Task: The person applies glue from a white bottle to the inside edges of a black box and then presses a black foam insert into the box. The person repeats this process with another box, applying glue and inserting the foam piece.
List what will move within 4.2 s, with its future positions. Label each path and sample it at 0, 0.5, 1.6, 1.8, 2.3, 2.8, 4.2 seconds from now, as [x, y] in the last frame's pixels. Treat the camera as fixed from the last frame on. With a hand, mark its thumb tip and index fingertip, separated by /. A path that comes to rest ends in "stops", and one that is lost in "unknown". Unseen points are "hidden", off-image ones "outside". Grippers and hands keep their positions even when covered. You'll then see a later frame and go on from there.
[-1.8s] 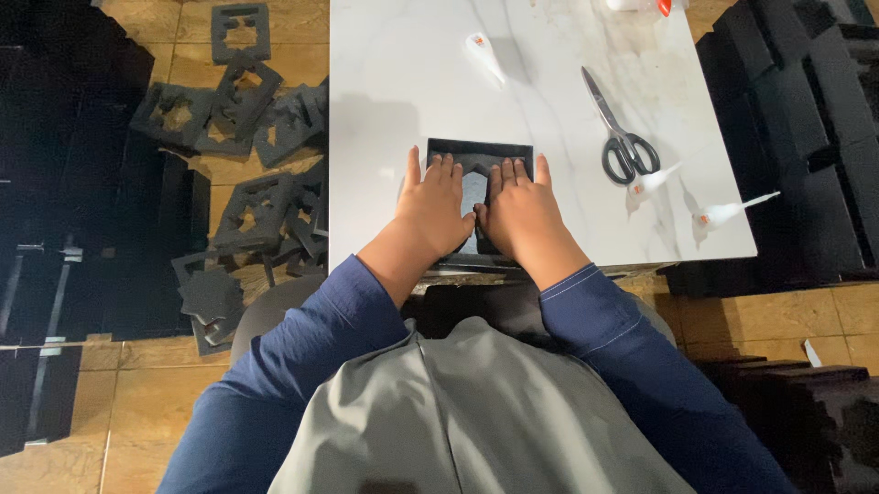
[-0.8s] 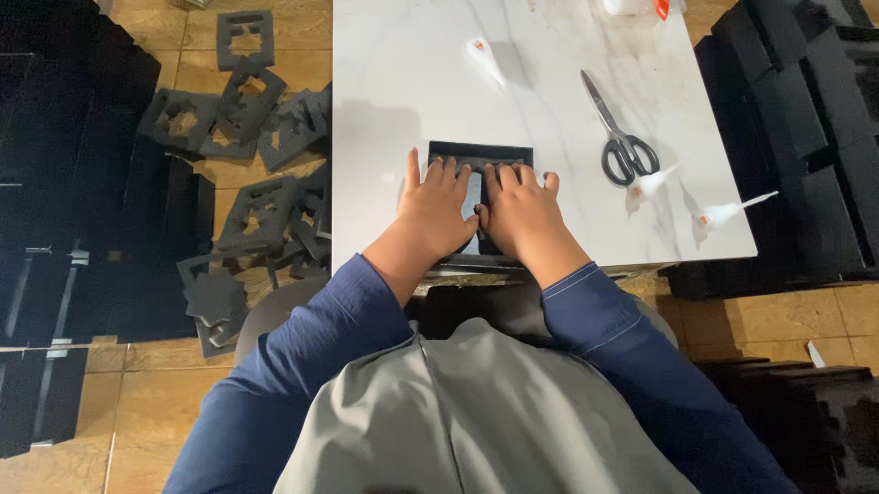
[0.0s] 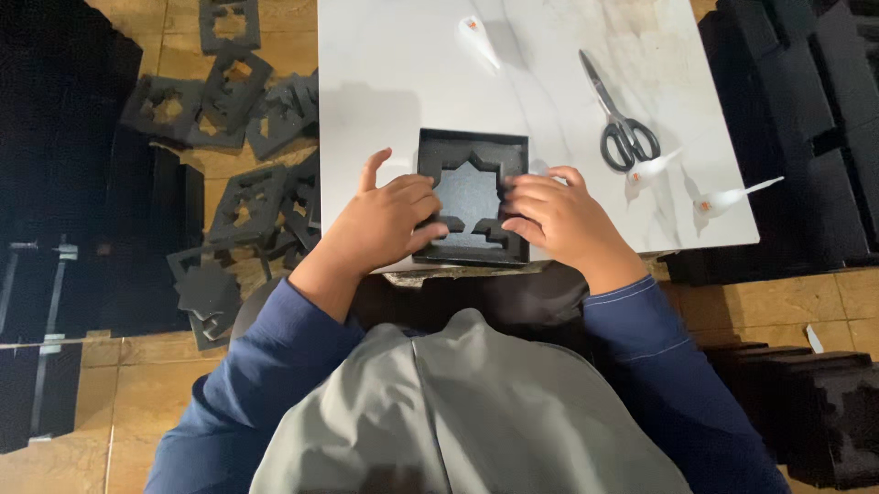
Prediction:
left hand: [446, 229]/[433, 212] [441, 263]/[435, 256] [445, 261]/[446, 256] [444, 255]/[444, 255] [463, 267]/[429, 215] [473, 215]/[438, 173] [471, 199]/[442, 145]
right hand: [497, 230]/[514, 218] [510, 270]/[521, 265] [485, 261]/[497, 255] [486, 260]/[498, 258] [472, 240]/[497, 214] [464, 200]/[476, 162] [461, 177]/[471, 141]

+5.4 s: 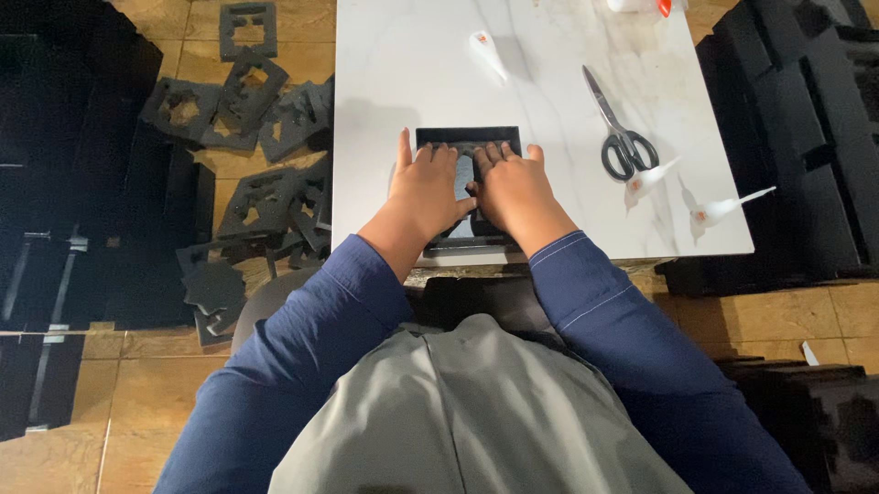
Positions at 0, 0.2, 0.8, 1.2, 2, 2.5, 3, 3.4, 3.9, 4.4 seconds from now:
left hand: [477, 199]/[451, 153] [475, 199]/[452, 153] [478, 199]/[457, 151] [475, 197]/[457, 152] [473, 186]/[447, 149] [439, 208]/[429, 200] [458, 231]/[432, 222] [464, 243]/[433, 219] [447, 255]/[437, 240] [456, 256]/[450, 246]
right hand: [477, 186]/[480, 151] [479, 183]/[479, 149] [480, 186]/[474, 151] [478, 182]/[475, 151] [502, 167]/[493, 143] [507, 193]/[510, 194] [502, 216]/[518, 223] [504, 225]/[519, 224] [507, 257]/[520, 238] [488, 260]/[498, 253]

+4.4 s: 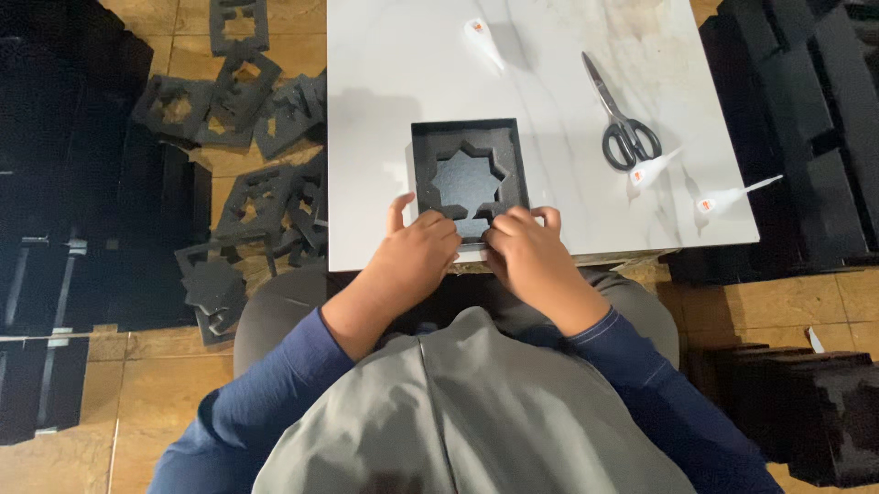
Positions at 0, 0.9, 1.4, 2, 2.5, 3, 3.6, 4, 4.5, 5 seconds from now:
black box with star-cutout foam insert: [468, 184] [462, 202] [467, 213] stops
left hand: [454, 256]/[448, 246] [425, 213]/[387, 232] [433, 227]/[405, 211] [459, 209]/[443, 169] [462, 209]/[443, 170] [461, 206]/[444, 171] [463, 209]/[451, 172] [464, 209]/[452, 174] [460, 210]/[439, 177] [462, 209]/[441, 181]
right hand: [487, 259]/[497, 252] [513, 218]/[533, 186] [512, 172]/[516, 149] [478, 203]/[483, 176] [476, 204]/[483, 183] [477, 210]/[488, 179] [473, 208]/[475, 178] [470, 205]/[477, 191] [474, 198]/[490, 175] [475, 206]/[489, 182]

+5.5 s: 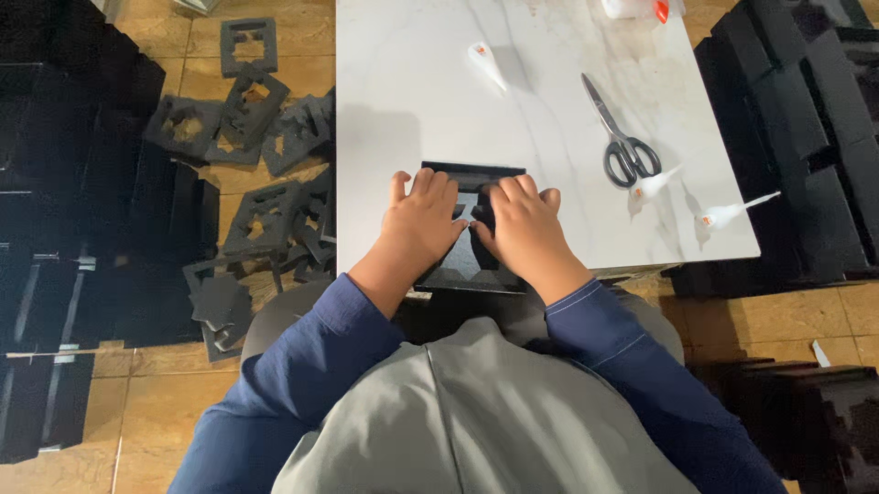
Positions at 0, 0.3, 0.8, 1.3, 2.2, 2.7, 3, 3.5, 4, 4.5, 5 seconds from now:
left hand: [463, 225]/[449, 193] [462, 225]/[450, 194] [452, 213]/[446, 199] [438, 228]/[439, 200] [443, 305]/[448, 267] [452, 303]/[449, 266] [477, 275]/[443, 222] [484, 231]/[455, 180] stops
right hand: [481, 226]/[491, 198] [481, 226]/[492, 200] [489, 218]/[496, 205] [496, 227]/[502, 211] [502, 305]/[506, 267] [497, 298]/[504, 266] [490, 258]/[499, 226] [482, 219]/[486, 181] stops

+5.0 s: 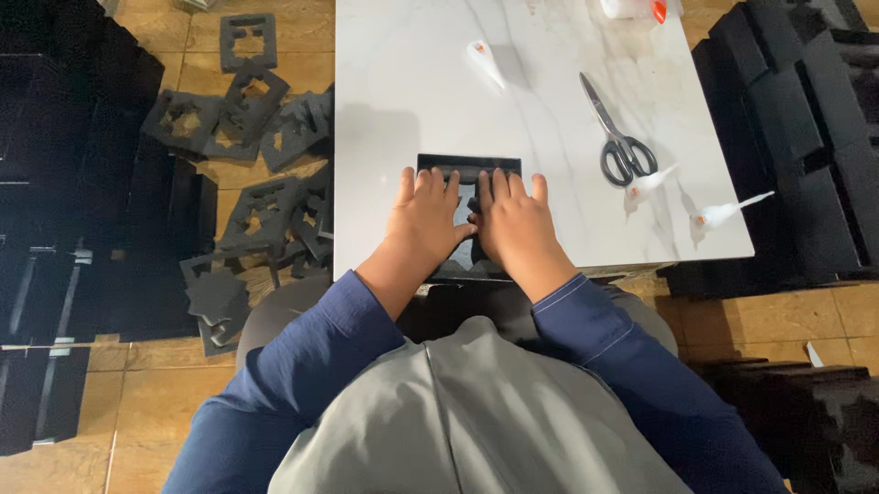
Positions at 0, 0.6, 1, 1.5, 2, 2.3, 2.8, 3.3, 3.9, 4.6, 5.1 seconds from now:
black box with star-cutout foam insert: [470, 218] [469, 218] [469, 217] [469, 218] [470, 218] [469, 218] [468, 216] [467, 222] [466, 226] [581, 276] outside
left hand: [477, 227]/[453, 176] [478, 225]/[452, 178] [477, 222]/[462, 174] [476, 222]/[461, 178] [477, 226]/[446, 183] [472, 225]/[446, 183] [455, 244]/[446, 226] [433, 288]/[435, 258] [438, 269]/[423, 244] [514, 340]/[504, 306] outside
right hand: [477, 212]/[482, 174] [480, 209]/[479, 178] [484, 213]/[477, 175] [489, 211]/[478, 179] [482, 216]/[489, 182] [479, 219]/[489, 189] [480, 246]/[496, 238] [492, 294]/[502, 260] [504, 259]/[510, 227] [597, 340]/[637, 286] outside

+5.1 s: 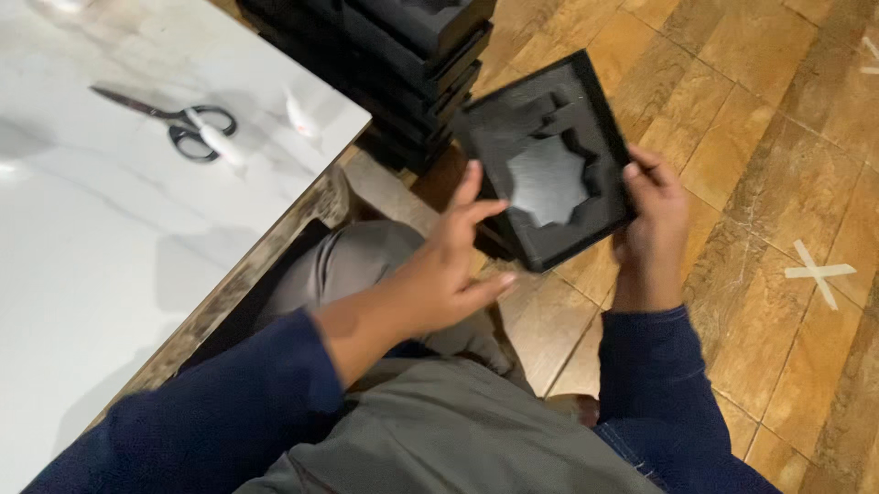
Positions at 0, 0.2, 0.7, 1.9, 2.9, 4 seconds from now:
black box with star-cutout foam insert: [547, 162] [571, 159] [447, 184] [536, 185] hidden hidden
left hand: [508, 280]/[500, 208] [524, 231]/[514, 177] [401, 243]/[368, 203] [475, 236]/[453, 202] outside outside
right hand: [620, 172]/[625, 152] [635, 146]/[635, 132] [516, 127]/[504, 117] [620, 205]/[619, 190] outside outside

